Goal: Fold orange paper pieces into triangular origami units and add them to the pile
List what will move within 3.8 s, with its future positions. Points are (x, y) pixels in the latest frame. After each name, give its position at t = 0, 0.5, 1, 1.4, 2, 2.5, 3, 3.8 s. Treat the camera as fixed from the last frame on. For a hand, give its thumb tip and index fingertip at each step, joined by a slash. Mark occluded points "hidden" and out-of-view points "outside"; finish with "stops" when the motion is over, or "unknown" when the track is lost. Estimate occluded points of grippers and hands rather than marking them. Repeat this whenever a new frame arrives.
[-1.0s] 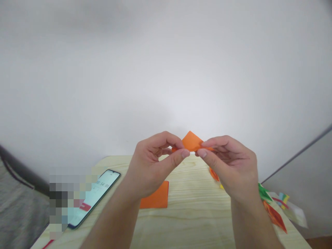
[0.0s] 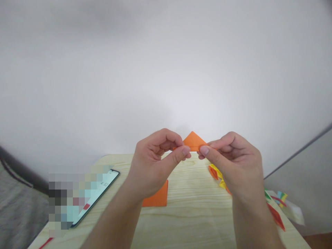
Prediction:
folded orange paper: (193, 142) (193, 142) (195, 145) (195, 144) (191, 143) (194, 143) (201, 144) (190, 152)
left hand: (190, 150)/(183, 150) (187, 149)/(180, 147) (186, 151)/(180, 144) (187, 151)/(184, 144) (187, 150)/(185, 152) (191, 150)/(189, 154) (190, 148)/(189, 154) (186, 147)/(188, 139)
right hand: (201, 148)/(212, 151) (205, 149)/(213, 148) (200, 155)/(203, 156) (202, 154)/(205, 153) (202, 152)/(202, 154) (198, 151)/(196, 152) (196, 150)/(196, 154) (191, 157)/(192, 163)

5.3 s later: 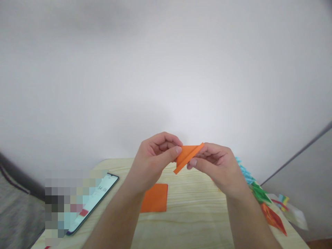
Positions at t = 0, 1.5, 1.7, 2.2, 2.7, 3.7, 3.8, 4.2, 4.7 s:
folded orange paper: (187, 156) (194, 159) (199, 163) (199, 165) (194, 161) (187, 161) (189, 157) (191, 151) (192, 152)
left hand: (182, 148)/(181, 147) (186, 155)/(189, 147) (191, 161)/(196, 150) (193, 166)/(196, 157) (188, 158)/(187, 153) (188, 149)/(188, 149) (188, 148)/(188, 144) (189, 150)/(188, 140) (189, 152)/(188, 141)
right hand: (189, 162)/(188, 159) (194, 153)/(187, 154) (189, 158)/(190, 162) (184, 167)/(189, 148) (192, 154)/(189, 147) (187, 156)/(186, 163) (189, 153)/(188, 160) (192, 147)/(189, 154) (192, 151)/(190, 156)

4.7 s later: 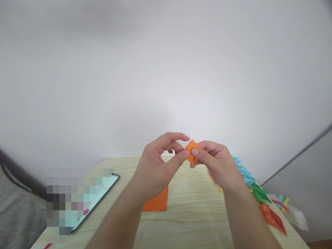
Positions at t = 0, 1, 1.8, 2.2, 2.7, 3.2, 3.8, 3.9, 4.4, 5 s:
folded orange paper: (192, 151) (192, 147) (193, 146) (192, 149) (191, 151) (193, 149) (191, 149) (191, 147) (194, 159) (192, 167)
left hand: (189, 152)/(189, 141) (186, 157)/(195, 155) (186, 157)/(194, 159) (187, 152)/(190, 149) (187, 151)/(187, 151) (187, 151)/(187, 151) (186, 147)/(185, 147) (185, 146)/(185, 145) (187, 152)/(190, 153) (185, 158)/(188, 162)
right hand: (192, 151)/(190, 156) (195, 151)/(192, 152) (192, 156)/(193, 151) (198, 149)/(194, 147) (196, 150)/(196, 152) (196, 152)/(196, 137) (196, 150)/(197, 149) (196, 150)/(197, 147) (197, 153)/(196, 150) (198, 158)/(195, 158)

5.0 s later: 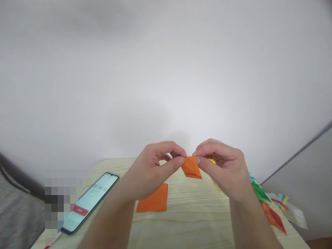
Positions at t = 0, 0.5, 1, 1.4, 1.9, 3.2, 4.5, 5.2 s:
folded orange paper: (191, 167) (192, 167) (191, 166) (190, 164) (192, 163) (192, 150) (196, 162) (188, 241)
left hand: (184, 158)/(187, 163) (184, 158)/(187, 164) (184, 158)/(186, 162) (182, 157)/(184, 163) (183, 157)/(185, 162) (190, 152)/(189, 154) (191, 164)/(191, 160) (182, 247)/(186, 239)
right hand: (197, 159)/(195, 159) (195, 158)/(193, 158) (195, 157)/(193, 157) (192, 156)/(191, 157) (195, 154)/(196, 157) (195, 156)/(196, 152) (205, 166)/(204, 164) (197, 248)/(193, 240)

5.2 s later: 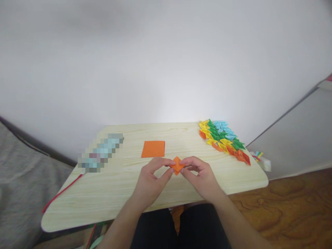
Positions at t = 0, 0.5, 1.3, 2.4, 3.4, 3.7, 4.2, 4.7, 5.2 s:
folded orange paper: (177, 165) (176, 175) (176, 176) (177, 176) (175, 175) stops
left hand: (172, 168)/(176, 165) (172, 177)/(176, 177) (172, 174)/(171, 177) (173, 172)/(170, 174) (172, 172)/(175, 170) (171, 171)/(176, 167) stops
right hand: (182, 168)/(180, 165) (182, 179)/(177, 176) (181, 174)/(181, 175) (182, 174)/(181, 174) (178, 172)/(182, 174) (177, 169)/(178, 169) (176, 169)/(178, 168) (179, 169)/(180, 170) (181, 169)/(180, 170)

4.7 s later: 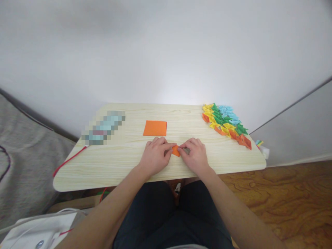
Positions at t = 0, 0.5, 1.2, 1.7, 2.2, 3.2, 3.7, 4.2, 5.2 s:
folded orange paper: (176, 151) (176, 151) (176, 151) (178, 146) (183, 152) stops
left hand: (171, 150)/(176, 146) (170, 149)/(176, 146) (175, 147)/(175, 146) (175, 144)/(176, 146) (177, 154)/(181, 152) (177, 154)/(177, 157) (178, 153)/(177, 155) (177, 152)/(175, 154) (178, 154)/(180, 151)
right hand: (180, 148)/(180, 149) (181, 148)/(181, 149) (182, 149)/(181, 145) (181, 146)/(181, 144) (189, 153)/(185, 152) (187, 153)/(186, 156) (186, 151)/(188, 155) (185, 151)/(188, 155) (183, 152)/(187, 153)

